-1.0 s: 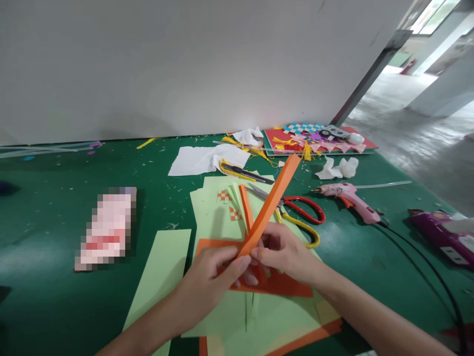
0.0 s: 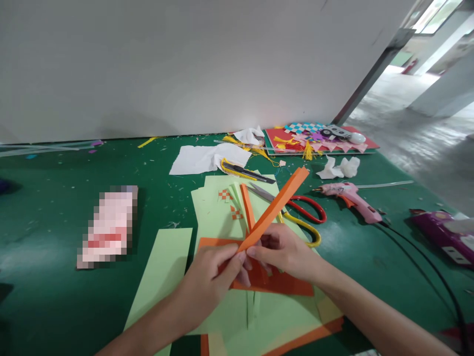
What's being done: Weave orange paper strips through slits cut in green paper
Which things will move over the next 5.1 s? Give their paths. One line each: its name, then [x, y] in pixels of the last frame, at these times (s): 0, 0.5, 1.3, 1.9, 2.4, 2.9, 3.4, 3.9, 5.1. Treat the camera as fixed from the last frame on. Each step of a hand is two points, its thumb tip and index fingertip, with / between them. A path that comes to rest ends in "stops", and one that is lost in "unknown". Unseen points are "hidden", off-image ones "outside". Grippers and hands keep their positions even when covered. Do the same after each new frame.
long folded orange paper strip: [268, 218] [268, 217] [253, 240] [251, 245] [245, 251] [240, 259] [238, 262] [231, 269] [228, 277]
right hand: [246, 250]/[248, 262] [256, 230]/[269, 240] [246, 245]/[252, 258] [251, 238]/[261, 249] [247, 244]/[252, 256] [248, 245]/[260, 263] [251, 239]/[269, 257] [260, 227]/[271, 238] [257, 255]/[254, 264]

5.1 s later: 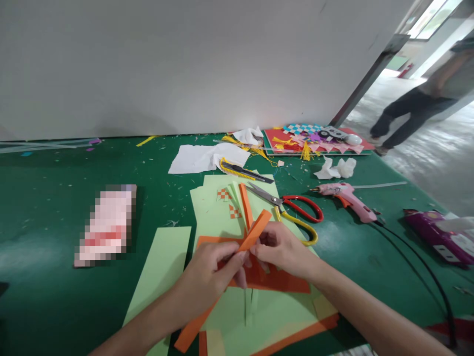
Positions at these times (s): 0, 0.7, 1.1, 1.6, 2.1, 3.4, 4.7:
long folded orange paper strip: [226, 274] [226, 274] [226, 273] [225, 289] [227, 294] [221, 296] [223, 296]
left hand: [246, 251]/[243, 284] [248, 251]/[246, 282] [246, 249]/[245, 279] [252, 251]/[253, 278] [251, 251]/[253, 279] [246, 252]/[243, 286] [249, 253]/[251, 278]
right hand: [255, 253]/[252, 262] [272, 227]/[275, 227] [277, 211]/[279, 215] [252, 232]/[259, 243] [248, 240]/[256, 251] [250, 255]/[252, 256] [253, 250]/[259, 248]

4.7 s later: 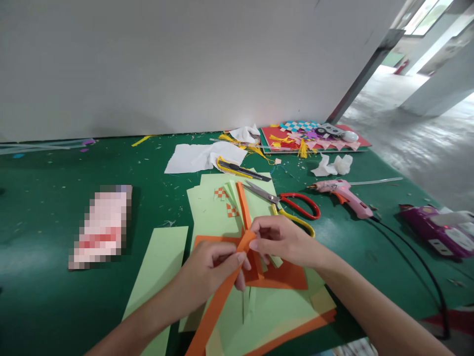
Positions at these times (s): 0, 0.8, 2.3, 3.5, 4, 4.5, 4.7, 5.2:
long folded orange paper strip: [219, 296] [261, 294] [249, 264] [237, 250] [232, 242] [228, 236] [220, 221] [220, 221]
left hand: [246, 252]/[248, 276] [246, 248]/[240, 278] [239, 240]/[232, 277] [240, 241]/[235, 274] [244, 244]/[240, 275] [245, 247]/[242, 276] [237, 239]/[232, 269] [242, 244]/[239, 270]

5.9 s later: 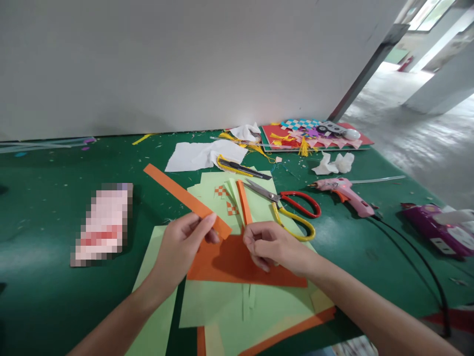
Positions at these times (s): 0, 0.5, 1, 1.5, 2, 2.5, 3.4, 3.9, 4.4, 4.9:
long folded orange paper strip: [188, 201] [213, 211] [218, 215] [239, 231] [250, 230] [272, 201] [242, 238] [233, 257] [226, 267] [219, 283]
left hand: [219, 217]/[217, 241] [233, 232]/[227, 255] [234, 231]/[229, 258] [247, 255]/[231, 279] [249, 260]/[245, 285] [244, 247]/[239, 269] [245, 243]/[244, 263] [242, 242]/[245, 263] [241, 249]/[239, 272] [242, 247]/[239, 272]
right hand: [255, 252]/[254, 254] [235, 247]/[248, 258] [235, 249]/[251, 259] [237, 240]/[250, 250] [253, 217]/[263, 226] [282, 191]/[294, 203] [245, 225]/[256, 235] [242, 234]/[251, 245] [251, 220]/[266, 231] [244, 231]/[255, 241]

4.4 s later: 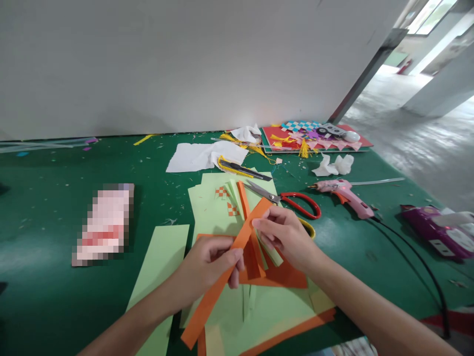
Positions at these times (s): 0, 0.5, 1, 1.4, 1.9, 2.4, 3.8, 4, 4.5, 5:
long folded orange paper strip: [227, 268] [221, 283] [249, 234] [253, 226] [260, 215] [284, 193] [254, 230] [255, 228] [255, 233] hidden
bunch of orange and green paper strips: [252, 237] [252, 237] [252, 237] [252, 237] [252, 237] [252, 237] [252, 237] [252, 237] [252, 237] [247, 212]
left hand: [242, 250]/[241, 273] [244, 248]/[241, 272] [242, 249]/[238, 274] [243, 250]/[238, 274] [242, 247]/[238, 271] [238, 239]/[238, 264] [243, 265]/[252, 257] [243, 265]/[251, 255] [220, 233]/[233, 222] [233, 246]/[239, 230]
right hand: [253, 221]/[267, 232] [245, 232]/[256, 242] [273, 200]/[290, 215] [273, 199]/[285, 214] [263, 205]/[280, 224] [285, 186]/[296, 206] [252, 221]/[244, 224] [256, 213]/[247, 216] [252, 221]/[242, 219] [254, 226]/[243, 207]

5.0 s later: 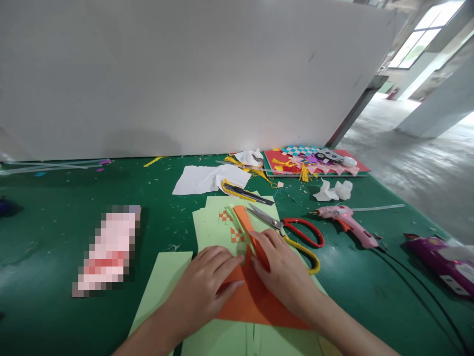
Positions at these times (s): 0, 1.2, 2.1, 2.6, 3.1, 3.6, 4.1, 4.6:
bunch of orange and green paper strips: [253, 242] [290, 226] [297, 249] [296, 245] [290, 248] [281, 248] [268, 231] [251, 246]
wide orange paper sheet: [253, 295] [256, 294] [156, 297] stops
short orange paper offcuts: hidden [254, 275] [254, 275] [253, 267] [214, 258] [210, 277] [206, 297] [206, 251]
thin green paper offcuts: [253, 338] [253, 338] [253, 338] hidden hidden hidden [215, 299] hidden
small orange-green woven square: [237, 235] [237, 235] [237, 235] [237, 235] [237, 235] [238, 234] [226, 240] [223, 241]
left hand: [238, 278]/[245, 260] [240, 278]/[249, 255] [143, 303]/[136, 272] [287, 323]/[295, 294] [244, 290]/[254, 270] [246, 263]/[249, 240] [227, 247]/[230, 234] [241, 261]/[248, 251]
right hand: [260, 255]/[249, 234] [290, 224]/[291, 203] [289, 237]/[284, 214] [288, 231]/[284, 212] [283, 234]/[279, 215] [275, 237]/[271, 217] [269, 242]/[256, 225] [257, 257]/[249, 246]

